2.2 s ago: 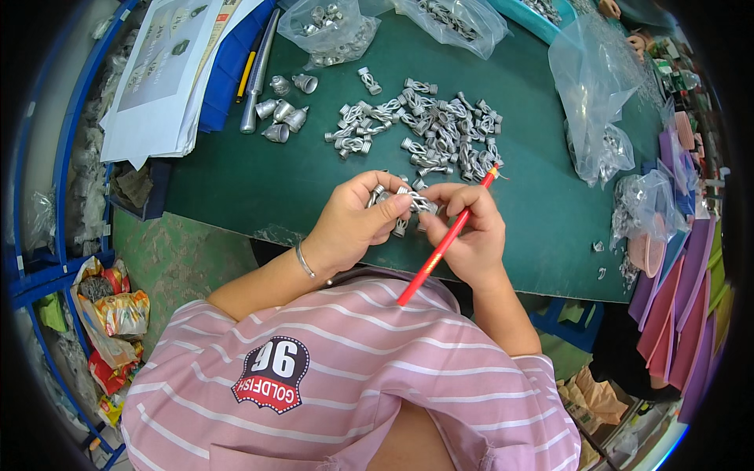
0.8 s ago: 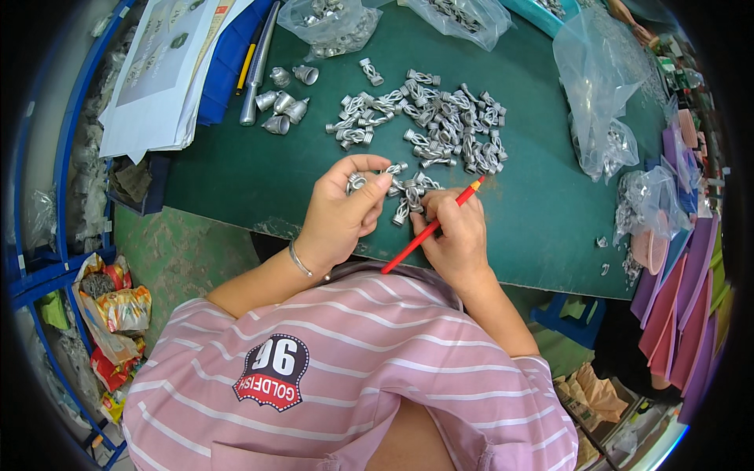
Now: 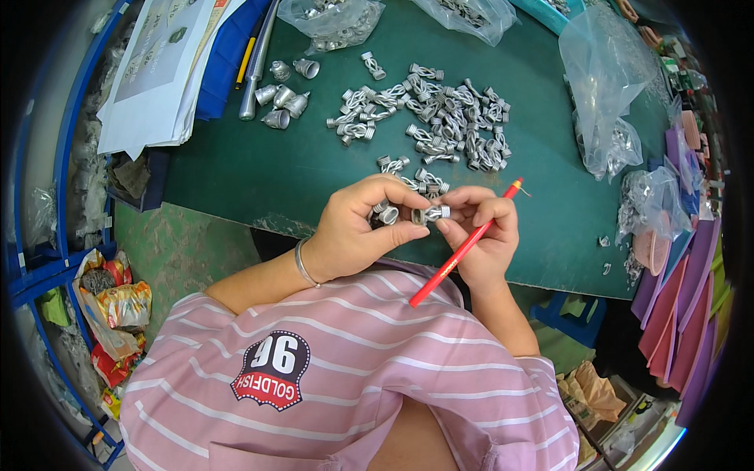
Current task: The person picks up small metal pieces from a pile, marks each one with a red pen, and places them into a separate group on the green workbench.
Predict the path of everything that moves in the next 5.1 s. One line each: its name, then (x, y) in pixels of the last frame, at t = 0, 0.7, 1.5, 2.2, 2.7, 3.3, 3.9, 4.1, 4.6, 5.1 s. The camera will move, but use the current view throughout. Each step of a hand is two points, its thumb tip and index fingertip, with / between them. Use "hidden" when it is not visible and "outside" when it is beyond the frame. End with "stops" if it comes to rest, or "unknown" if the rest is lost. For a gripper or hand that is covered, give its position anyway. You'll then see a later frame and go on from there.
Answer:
red marking pencil: (465, 245) (467, 250) (656, 208) (482, 246) (483, 260) (477, 259) (465, 236) (456, 211) (460, 250) (466, 257)
handful of silver metal pieces: (384, 213) (386, 208) (371, 200) hidden hidden hidden hidden hidden hidden hidden
silver openwork metal piece: hidden hidden (435, 204) (452, 208) (448, 230) (439, 232) (404, 199) (378, 192) (394, 221) (391, 201)
silver openwork metal piece: hidden hidden hidden (432, 179) (432, 179) (432, 179) (432, 179) (435, 177) (432, 228) (431, 214)
left hand: (420, 231)/(421, 208) (414, 218)/(419, 197) (397, 201)/(396, 199) (375, 196)/(383, 200) (358, 233)/(360, 228) (423, 244)/(425, 223) (399, 184)/(419, 196) (400, 189)/(402, 192) (429, 234)/(431, 215) (413, 203)/(426, 194)
right hand: (441, 224)/(475, 218) (441, 230)/(479, 230) (665, 196)/(665, 209) (468, 212)/(485, 217) (461, 233)/(485, 235) (454, 235)/(483, 231) (454, 206)/(471, 221) (453, 190)/(467, 200) (436, 226)/(464, 231) (439, 231)/(475, 239)

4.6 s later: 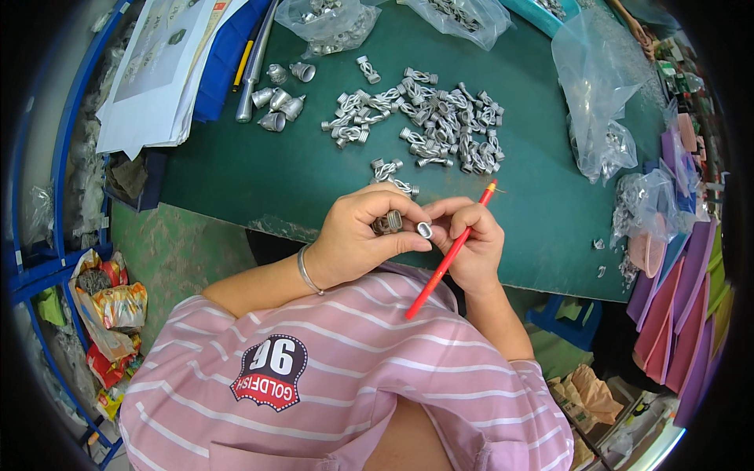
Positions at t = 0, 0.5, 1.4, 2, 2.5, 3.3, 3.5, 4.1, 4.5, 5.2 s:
red marking pencil: (452, 252) (458, 258) (450, 245) (460, 251) (431, 227) (468, 252) (457, 252) (433, 208) (437, 206) (461, 249)
silver openwork metal piece: (386, 223) (383, 203) (370, 214) (370, 214) hidden hidden hidden hidden hidden hidden
silver openwork metal piece: (424, 230) (423, 216) (381, 204) (381, 201) hidden hidden hidden hidden hidden hidden
silver openwork metal piece: hidden hidden (411, 212) (426, 216) (352, 179) hidden hidden hidden hidden hidden
silver openwork metal piece: hidden hidden hidden hidden (404, 213) (420, 229) (420, 227) (319, 222) hidden hidden
silver openwork metal piece: hidden hidden hidden hidden hidden hidden hidden (388, 171) (405, 188) (419, 225)
left hand: (421, 236)/(423, 218) (406, 205)/(419, 196) (410, 224)/(412, 202) (405, 221)/(414, 206) (384, 189)/(379, 187) (409, 239)/(405, 218) (414, 240)/(412, 219) (332, 236)/(342, 235) (328, 230)/(335, 230) (348, 240)/(348, 231)
right hand: (428, 228)/(456, 233) (431, 233)/(467, 241) (425, 219)/(450, 219) (430, 231)/(476, 229) (431, 213)/(440, 216) (439, 227)/(462, 223) (432, 233)/(463, 226) (423, 190)/(435, 190) (427, 197)/(438, 195) (435, 231)/(461, 224)

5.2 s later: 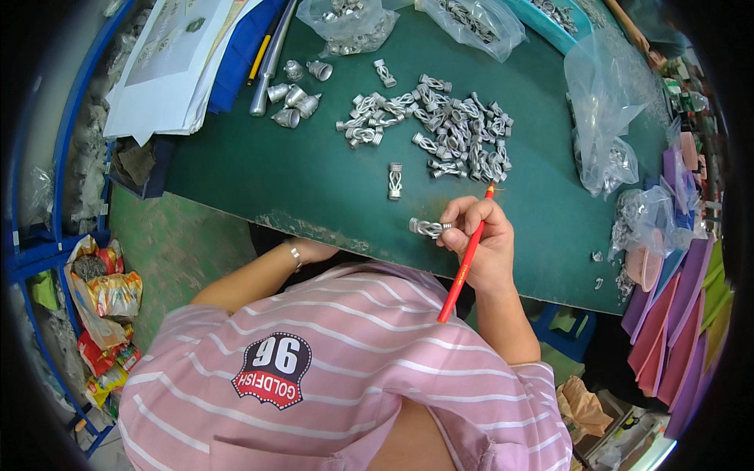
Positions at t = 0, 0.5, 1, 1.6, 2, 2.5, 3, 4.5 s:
red marking pencil: (468, 254) (452, 253) (452, 259) (417, 210) (443, 248) (448, 240) (438, 270) (466, 236)
silver openwork metal piece: (429, 228) (420, 228) (427, 221) (344, 181) (373, 214) (373, 217) (378, 229) hidden
silver openwork metal piece: (395, 181) (395, 181) (395, 181) (400, 175) (412, 218) (421, 217) (399, 217) (392, 218)
silver openwork metal piece: (445, 168) (445, 168) (445, 168) (445, 168) (445, 168) (445, 168) (445, 168) (433, 217)
left hand: (352, 240)/(353, 232) (401, 246)/(407, 220) (405, 214)/(417, 207) (372, 184)/(372, 171) (406, 228)/(415, 210) (408, 237)/(410, 210) (402, 196)/(414, 199) (422, 235)/(425, 218)
right hand: (443, 235)/(469, 230) (431, 235)/(460, 232) (429, 235)/(463, 239) (406, 195)/(424, 194) (420, 222)/(444, 223) (426, 224)/(459, 220) (412, 238)/(441, 244) (446, 213)/(461, 200)

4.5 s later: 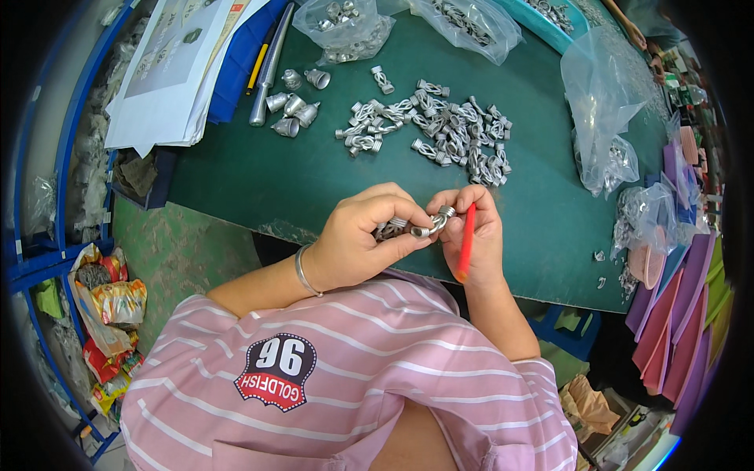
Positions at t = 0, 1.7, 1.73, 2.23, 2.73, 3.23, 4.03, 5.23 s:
red marking pencil: (467, 241) (464, 259) (463, 259) (465, 263) (517, 188) (468, 199) (425, 167) (525, 191)
silver openwork metal piece: (434, 224) (437, 232) (435, 232) (431, 224) (295, 263) hidden hidden hidden
pile of silver metal pieces: (447, 131) (447, 131) (447, 131) (447, 131) (447, 131) (408, 150) (409, 171) (453, 181)
silver openwork metal piece: hidden hidden hidden hidden hidden (481, 110) (481, 110) (475, 157)
left hand: (423, 242)/(425, 225) (433, 238)/(432, 221) (433, 238)/(432, 222) (412, 204)/(426, 213) (310, 269)/(318, 266) (411, 213)/(410, 208) (335, 224)/(329, 184) (422, 191)/(423, 159)
right hand: (446, 219)/(461, 206) (439, 237)/(468, 237) (439, 237)/(468, 238) (437, 246)/(478, 243) (509, 157)/(514, 146) (454, 173)/(458, 158) (406, 144)/(409, 128) (498, 155)/(514, 160)

